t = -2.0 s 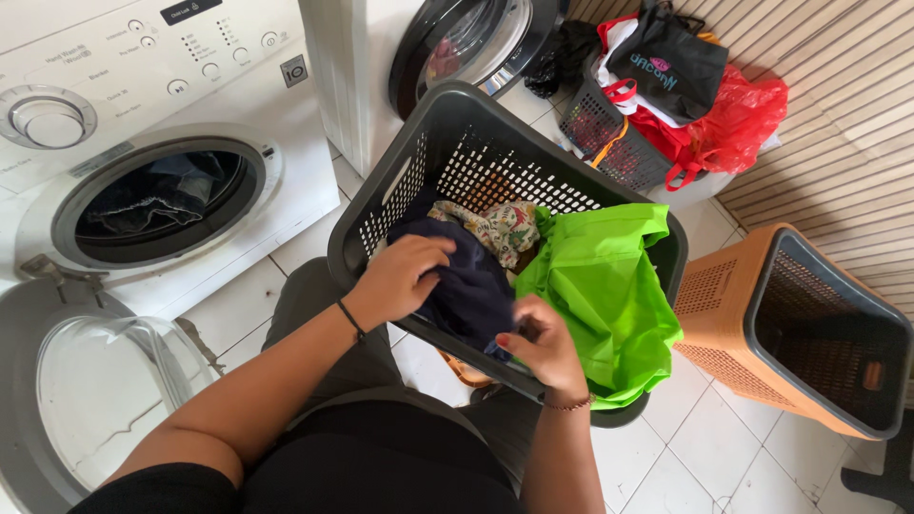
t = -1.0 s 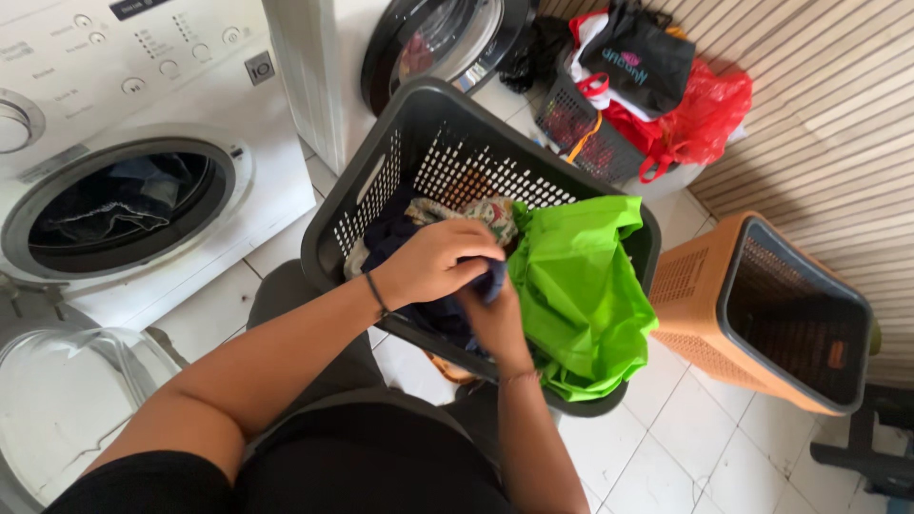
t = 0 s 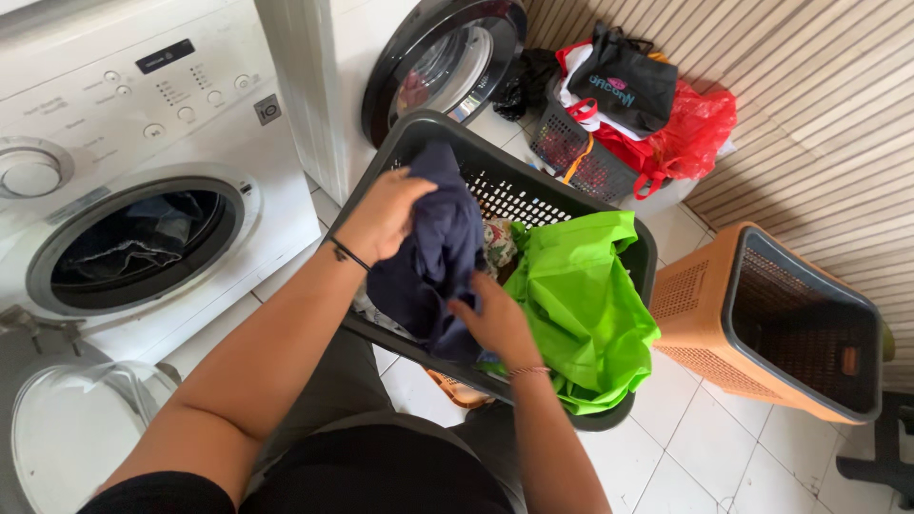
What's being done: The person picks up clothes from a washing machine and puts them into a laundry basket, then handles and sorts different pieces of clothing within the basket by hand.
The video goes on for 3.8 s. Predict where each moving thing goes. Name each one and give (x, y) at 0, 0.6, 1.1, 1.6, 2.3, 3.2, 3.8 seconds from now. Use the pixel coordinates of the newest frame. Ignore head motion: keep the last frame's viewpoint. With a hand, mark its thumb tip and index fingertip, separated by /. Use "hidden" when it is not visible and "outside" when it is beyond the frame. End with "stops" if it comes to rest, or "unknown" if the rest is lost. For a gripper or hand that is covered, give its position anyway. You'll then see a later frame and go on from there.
navy blue garment: (433, 257) (474, 272) (475, 273) (449, 256) (409, 256) (432, 279) (440, 293)
left hand: (436, 186)/(446, 181) (441, 287)/(413, 229) (454, 266)/(438, 269) (404, 202)/(399, 178) (403, 204)/(405, 198) (367, 238)/(371, 240) (400, 243)/(408, 262)
right hand: (455, 309)/(476, 285) (562, 245)/(545, 235) (576, 235)/(560, 223) (528, 269)/(525, 253) (427, 281)/(432, 274) (527, 270)/(513, 271) (424, 328)/(423, 323)

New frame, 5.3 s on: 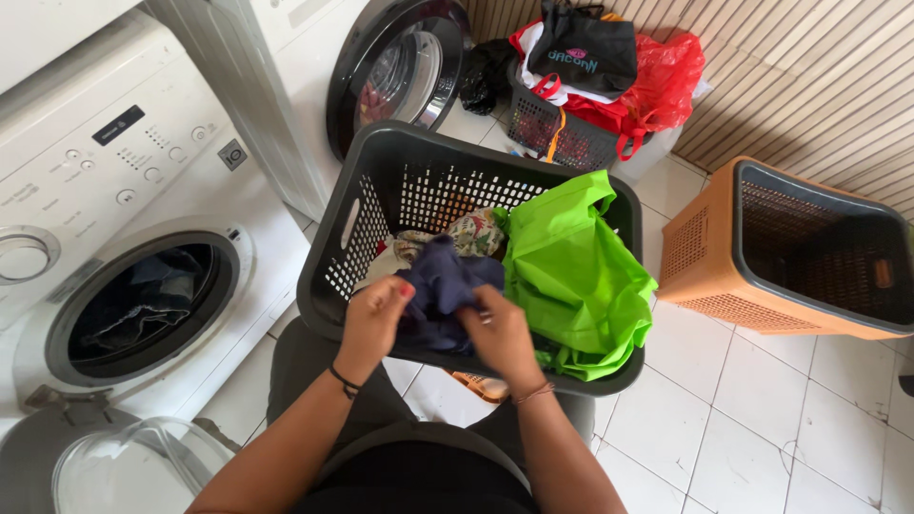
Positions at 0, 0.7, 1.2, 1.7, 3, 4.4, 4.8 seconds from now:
navy blue garment: (447, 290) (423, 284) (445, 287) (439, 279) (430, 284) (440, 278) (427, 269)
left hand: (408, 290)/(409, 297) (407, 291)/(407, 292) (404, 307)/(395, 289) (438, 293)/(432, 284) (388, 273)/(384, 255) (409, 300)/(413, 270) (410, 281)/(417, 291)
right hand: (463, 307)/(470, 296) (435, 299)/(440, 289) (514, 278)/(515, 274) (477, 290)/(473, 284) (464, 288)/(464, 299) (483, 293)/(483, 283) (444, 303)/(442, 288)

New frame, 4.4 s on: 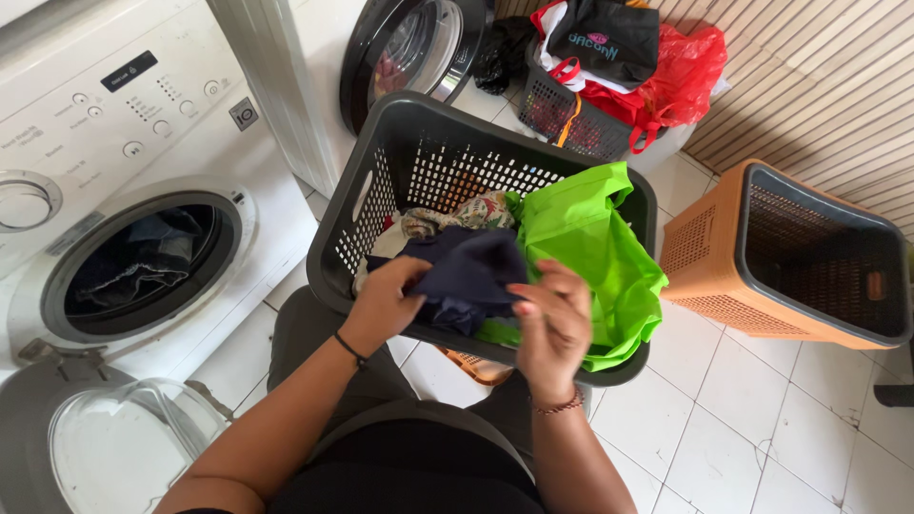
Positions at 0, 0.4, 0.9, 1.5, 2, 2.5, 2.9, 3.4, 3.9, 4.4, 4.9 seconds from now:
navy blue garment: (463, 277) (448, 266) (440, 272) (444, 270) (446, 272) (452, 279) (448, 279) (443, 277) (466, 283) (423, 265) (425, 281)
left hand: (424, 295)/(430, 265) (427, 276)/(433, 286) (378, 241)/(387, 245) (416, 262)/(421, 267) (401, 252)/(405, 249) (449, 314)/(448, 295) (413, 257)/(414, 262) (424, 265)/(429, 271) (421, 296)/(432, 279) (449, 299)/(449, 296) (374, 257)/(381, 257)
right hand: (513, 301)/(513, 290) (465, 303)/(466, 289) (478, 291)/(482, 289) (449, 307)/(441, 298) (468, 300)/(468, 293) (491, 303)/(486, 297) (502, 296)/(500, 290) (457, 311)/(461, 299) (541, 298)/(545, 294) (464, 308)/(466, 296) (477, 293)/(475, 285)

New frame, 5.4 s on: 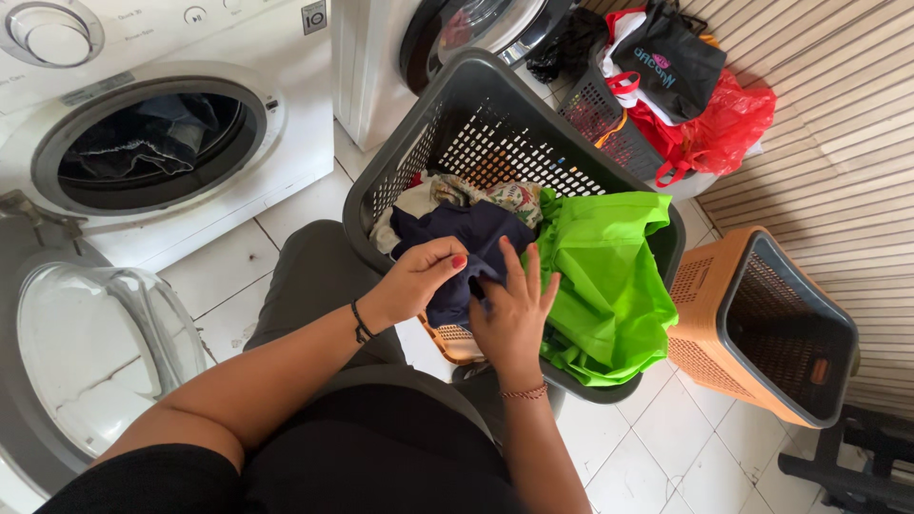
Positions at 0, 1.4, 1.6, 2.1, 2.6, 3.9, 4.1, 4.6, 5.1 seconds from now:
left hand: (460, 261)/(459, 275) (446, 243)/(447, 245) (463, 250)/(460, 261) (466, 264)/(464, 276) (447, 278)/(458, 260) (455, 256)/(465, 256) (463, 272)/(469, 257) (470, 286)/(473, 260) (464, 286)/(468, 270)
right hand: (474, 296)/(480, 285) (514, 293)/(514, 295) (505, 297)/(504, 289) (472, 299)/(477, 284) (515, 290)/(522, 292) (484, 287)/(492, 258) (469, 292)/(482, 271) (474, 294)/(480, 279) (510, 285)/(519, 271)

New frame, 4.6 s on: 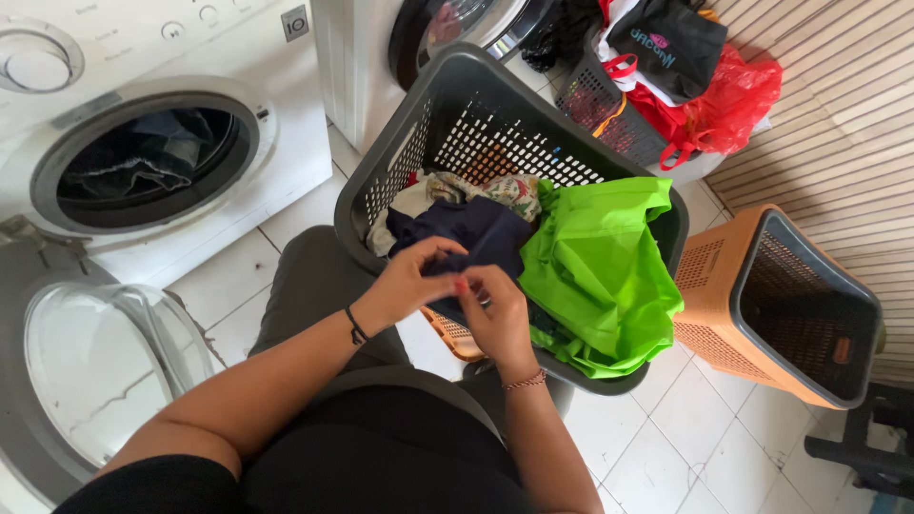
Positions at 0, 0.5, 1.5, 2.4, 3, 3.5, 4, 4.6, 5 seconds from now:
navy blue garment: (468, 238) (471, 247) (476, 259) (439, 265) (441, 262) (473, 272) (482, 271) (469, 253) (456, 257)
left hand: (458, 285)/(461, 259) (453, 285)/(457, 269) (476, 313)/(465, 295) (440, 274)/(443, 287) (423, 309)/(451, 276) (425, 253)/(431, 246) (422, 230)/(427, 224) (436, 259)/(438, 261) (433, 264)/(438, 267)
right hand: (461, 293)/(467, 278) (498, 283)/(507, 268) (528, 294)/(533, 297) (465, 321)/(463, 306) (479, 327)/(473, 314) (576, 324)/(570, 320) (617, 327)/(622, 315) (458, 328)/(469, 297) (491, 326)/(506, 329)

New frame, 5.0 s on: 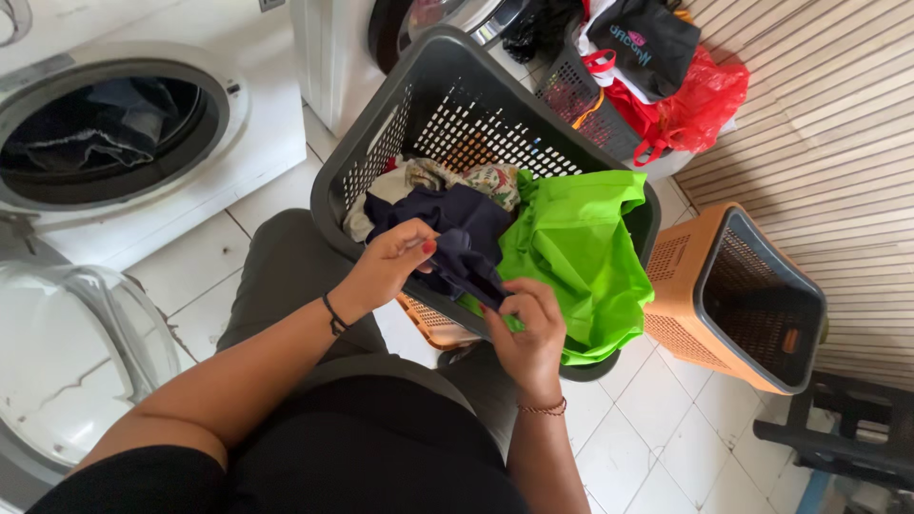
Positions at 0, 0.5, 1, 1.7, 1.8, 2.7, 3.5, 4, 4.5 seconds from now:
navy blue garment: (454, 240) (465, 245) (463, 251) (528, 248) (531, 245) (469, 207) (517, 214) (523, 244) (519, 254)
left hand: (430, 247)/(435, 250) (431, 246)/(439, 237) (413, 250)/(416, 249) (477, 249)/(490, 186) (463, 249)/(472, 217) (412, 254)/(422, 203) (436, 160)/(396, 86) (405, 123)/(405, 83) (462, 197)/(462, 143)
right hand: (489, 308)/(506, 311) (585, 304)/(601, 282) (631, 337)/(634, 306) (605, 221)/(591, 205) (631, 217)/(618, 201) (442, 284)/(459, 259) (643, 238)/(639, 211) (700, 247)/(680, 225) (655, 238)/(636, 224)

